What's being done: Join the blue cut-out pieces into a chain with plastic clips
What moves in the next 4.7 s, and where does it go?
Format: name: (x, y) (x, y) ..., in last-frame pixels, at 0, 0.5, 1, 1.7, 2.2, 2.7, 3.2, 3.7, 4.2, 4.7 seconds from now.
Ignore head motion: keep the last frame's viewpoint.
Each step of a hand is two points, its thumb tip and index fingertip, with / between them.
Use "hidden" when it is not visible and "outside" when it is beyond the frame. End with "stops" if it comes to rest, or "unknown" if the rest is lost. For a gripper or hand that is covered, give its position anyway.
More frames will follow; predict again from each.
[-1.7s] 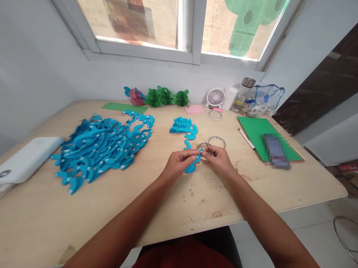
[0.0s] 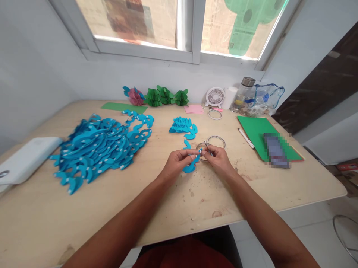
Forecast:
blue crescent paper cut-out: (197, 157) (198, 157) (197, 158) (192, 160) (193, 160) (193, 160) (196, 156) (200, 155) (197, 147) (194, 145)
small black thread snips: (209, 149) (208, 150) (207, 150) (208, 150) (207, 150) (207, 150) (211, 148) (214, 146) (221, 144) (208, 151)
left hand: (198, 157)/(200, 154) (198, 157)/(200, 154) (198, 158)/(202, 156) (197, 162)/(204, 154) (199, 164)/(204, 153) (200, 163)/(204, 154) (200, 161)/(203, 153) (201, 160)/(203, 153) (198, 155)/(199, 148) (198, 155)/(196, 144)
right hand: (202, 152)/(202, 156) (201, 152)/(201, 158) (201, 153)/(201, 159) (202, 152)/(200, 156) (202, 152)/(200, 157) (202, 153)/(200, 156) (204, 150)/(201, 153) (204, 149)/(206, 152) (210, 145)/(210, 146) (199, 154)/(198, 159)

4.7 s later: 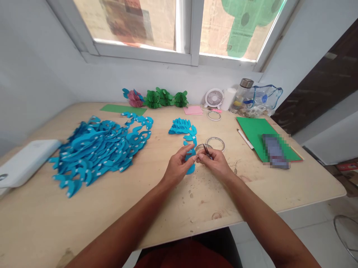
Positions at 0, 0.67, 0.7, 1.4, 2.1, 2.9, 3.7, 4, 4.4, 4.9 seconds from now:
blue crescent paper cut-out: (194, 146) (194, 146) (194, 146) (195, 150) (196, 156) (195, 155) (196, 155) (195, 157) (195, 161) (195, 162)
left hand: (197, 157)/(195, 146) (198, 158)/(195, 146) (198, 158)/(196, 146) (195, 158)/(194, 150) (196, 157)/(194, 149) (196, 158)/(194, 151) (197, 159)/(195, 152) (196, 157)/(196, 153) (196, 159)/(196, 157) (197, 160)/(195, 160)

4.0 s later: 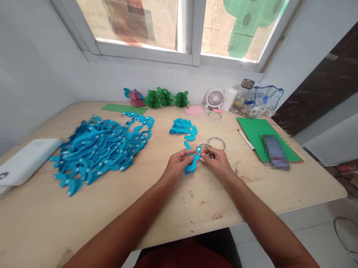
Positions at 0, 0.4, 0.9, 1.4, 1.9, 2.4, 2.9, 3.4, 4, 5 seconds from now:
blue crescent paper cut-out: (196, 157) (196, 161) (196, 162) (197, 164) stops
left hand: (197, 157)/(197, 153) (197, 159)/(197, 157) (198, 160)/(196, 160) (199, 161)/(196, 164) stops

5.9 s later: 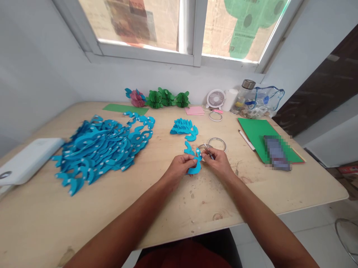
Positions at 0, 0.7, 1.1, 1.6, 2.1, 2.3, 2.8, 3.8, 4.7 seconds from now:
blue crescent paper cut-out: (197, 166) (198, 166) (197, 166) (197, 166) (197, 165) (197, 164) (196, 160) (195, 156) (193, 156)
small black thread snips: (210, 154) (209, 154) (210, 154) (209, 154) (210, 154) (209, 155) (209, 156) (205, 157) (203, 159)
left hand: (200, 163)/(196, 165) (200, 163)/(197, 166) (200, 163)/(197, 165) (200, 162)/(196, 165) (199, 162)/(197, 164) (199, 161)/(197, 163) (197, 158)/(197, 160) (197, 159)/(195, 163) (197, 157)/(197, 158)
right hand: (202, 154)/(202, 158) (202, 155)/(202, 158) (202, 155)/(203, 159) (202, 155)/(203, 159) (202, 155)/(202, 159) (201, 156)/(201, 158) (200, 157)/(200, 157) (198, 159)/(201, 162) (196, 163)/(202, 167)

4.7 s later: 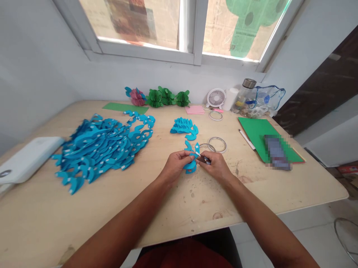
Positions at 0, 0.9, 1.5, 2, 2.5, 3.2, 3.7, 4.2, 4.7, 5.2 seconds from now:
blue crescent paper cut-out: (194, 155) (194, 153) (195, 150) (197, 151) (195, 159) (196, 164) stops
left hand: (197, 157)/(198, 157) (198, 158)/(196, 153) (197, 157)/(195, 153) (198, 158)/(196, 154) (198, 157)/(197, 155) (198, 158)/(195, 164) stops

